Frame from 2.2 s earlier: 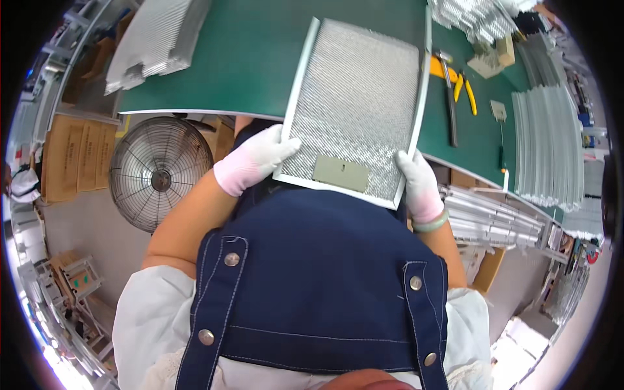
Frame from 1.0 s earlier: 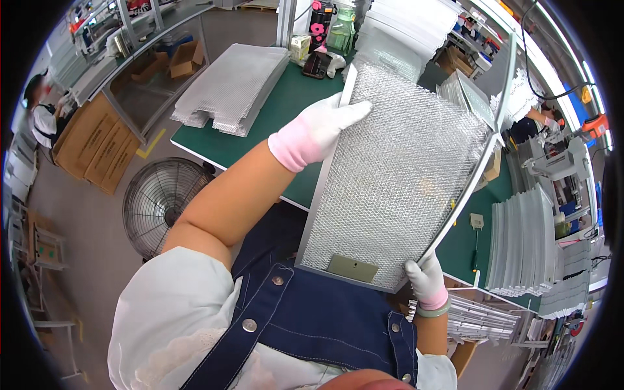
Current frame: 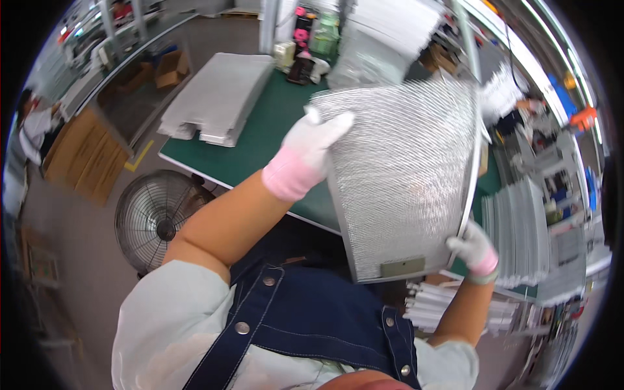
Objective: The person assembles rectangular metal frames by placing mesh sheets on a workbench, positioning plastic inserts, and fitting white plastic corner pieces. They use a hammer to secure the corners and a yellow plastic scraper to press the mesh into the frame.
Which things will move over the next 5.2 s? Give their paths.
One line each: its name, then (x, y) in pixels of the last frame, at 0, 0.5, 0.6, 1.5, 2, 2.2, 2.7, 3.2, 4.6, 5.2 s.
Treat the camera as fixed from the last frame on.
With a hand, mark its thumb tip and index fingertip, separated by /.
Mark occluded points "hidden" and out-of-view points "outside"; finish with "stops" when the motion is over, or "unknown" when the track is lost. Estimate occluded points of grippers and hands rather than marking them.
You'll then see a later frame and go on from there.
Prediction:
metal mesh filter panel with frame: (405, 180) (356, 229) (358, 258) (352, 244) (344, 240) (343, 242) (342, 242) (340, 244) (342, 240) (372, 233)
left hand: (350, 122)/(362, 109) (295, 274)/(297, 259) (382, 238)/(393, 209) (393, 218)/(388, 200) (379, 209)/(368, 195) (377, 209)/(368, 195) (374, 201)/(367, 188) (361, 201)/(353, 190) (328, 178)/(315, 174) (295, 275)/(279, 271)
right hand: (447, 242)/(441, 218) (429, 246)/(417, 232) (428, 244)/(416, 230) (413, 226)/(429, 228) (400, 217)/(413, 218) (398, 217)/(412, 220) (391, 208)/(405, 209) (391, 215)/(393, 215) (366, 195)/(371, 190) (419, 203)/(416, 202)

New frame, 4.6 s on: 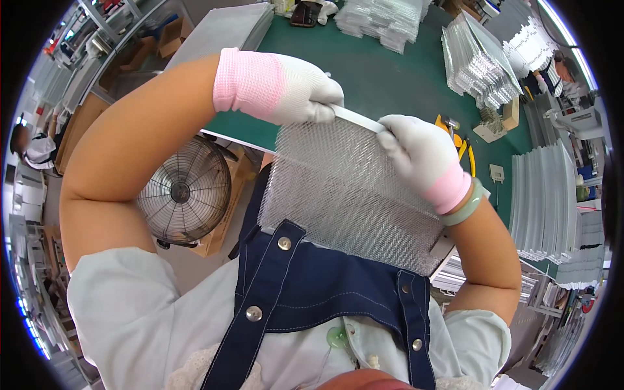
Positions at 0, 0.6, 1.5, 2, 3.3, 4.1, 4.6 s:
metal mesh filter panel with frame: (351, 190) (391, 182) (396, 245) (438, 107) (430, 94) (434, 90) (433, 87)
left hand: (330, 117)/(315, 113) (300, 231)/(286, 226) (342, 171)/(356, 158) (345, 146)/(347, 137) (416, 22)/(418, 18) (410, 23)/(413, 13) (414, 25)/(412, 15)
right hand: (379, 136)/(385, 131) (444, 149)/(441, 148) (405, 182)/(401, 169) (403, 175)/(406, 162) (508, 88)/(521, 83) (511, 102)/(526, 60) (510, 91)/(510, 55)

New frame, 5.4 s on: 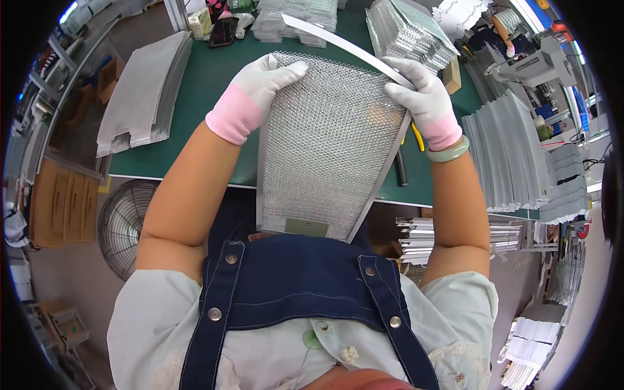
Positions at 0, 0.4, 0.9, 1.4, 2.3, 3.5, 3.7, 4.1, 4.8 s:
metal mesh filter panel with frame: (327, 146) (324, 142) (323, 143) (335, 144) (402, 145) (422, 157) (421, 153) (368, 123) (355, 150)
left hand: (305, 66)/(298, 66) (356, 87)/(352, 66) (362, 99)/(347, 79) (343, 84)/(328, 68) (250, 78)/(238, 70) (253, 19)/(237, 11) (364, 54)/(345, 23) (389, 13)/outside (358, 66)/(343, 62)
right hand: (386, 88)/(381, 64) (384, 91)/(378, 65) (382, 98)/(375, 75) (382, 98)/(375, 83) (465, 94)/(463, 95) (480, 106)/(481, 108) (484, 95)/(485, 98) (438, 48)/(438, 42) (375, 74)/(379, 77)

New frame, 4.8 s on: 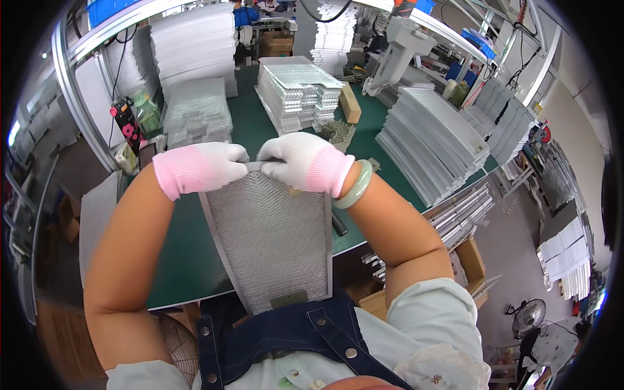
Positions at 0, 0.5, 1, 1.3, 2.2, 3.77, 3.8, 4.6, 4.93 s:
metal mesh filter panel with frame: (275, 236) (277, 242) (271, 240) (271, 240) (270, 245) (269, 246) (269, 246) (267, 250) (271, 244)
left hand: (244, 170)/(236, 169) (263, 175)/(248, 170) (250, 180)/(242, 171) (240, 181)/(236, 174) (251, 176)/(228, 159) (252, 202)/(237, 165) (251, 202)/(238, 167) (245, 204)/(230, 180) (237, 197)/(223, 176)
right hand: (260, 169)/(267, 166) (272, 172)/(290, 170) (268, 176)/(283, 171) (263, 171)/(274, 168) (273, 170)/(280, 167) (275, 182)/(281, 176) (274, 182)/(281, 176) (265, 193)/(264, 172) (281, 182)/(282, 171)

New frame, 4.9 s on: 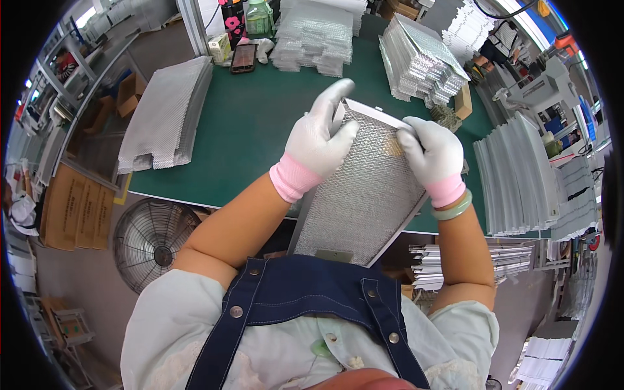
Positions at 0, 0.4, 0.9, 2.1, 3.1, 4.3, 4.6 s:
metal mesh filter panel with frame: (363, 190) (358, 190) (396, 154) (325, 114) (295, 156) (297, 166) (299, 163)
hammer with black handle: hidden (415, 198) hidden (407, 163) (400, 188) (392, 175) (392, 175)
left hand: (354, 126)/(348, 97) (352, 137)/(347, 103) (390, 112)/(390, 66) (385, 190)/(379, 165) (305, 230)/(290, 204) (279, 249)/(265, 231) (280, 249)/(280, 225)
right hand: (403, 134)/(405, 124) (394, 132)/(396, 123) (471, 116)/(466, 104) (399, 165)/(412, 165) (399, 191)/(404, 181) (409, 154)/(411, 140) (407, 157)/(412, 149)

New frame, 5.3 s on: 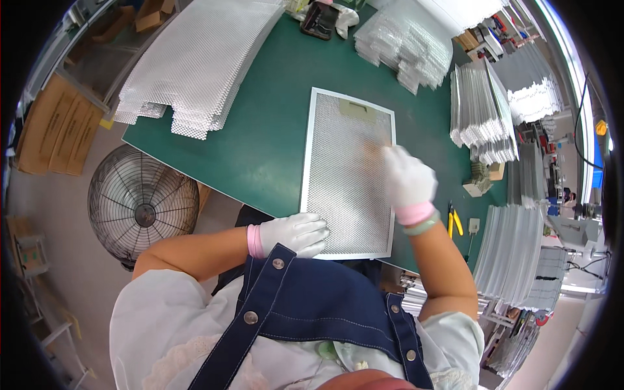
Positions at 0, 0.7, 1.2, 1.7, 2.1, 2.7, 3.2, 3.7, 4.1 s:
metal mesh filter panel with frame: (349, 174) (349, 174) (349, 174) (349, 174) (349, 174) (349, 174) (349, 174) (374, 176) (373, 82)
yellow plastic scraper: (375, 151) (353, 128) (340, 104) (377, 111) (369, 123) (368, 121) (345, 136) (503, 258) (505, 280)
left hand: (310, 246)/(316, 241) (315, 247)/(319, 242) (316, 246)/(319, 241) (316, 244)/(320, 239) (314, 244)/(320, 237) (314, 243)/(322, 235) (313, 241)/(321, 235) (342, 273)/(357, 234) (292, 136)/(266, 95)
right hand: (393, 165)/(387, 153) (354, 156)/(349, 133) (325, 118)/(329, 108) (381, 129)/(376, 113) (367, 142)/(364, 123) (364, 138)/(361, 120) (342, 157)/(335, 138) (491, 263)/(510, 251) (492, 279)/(511, 272)

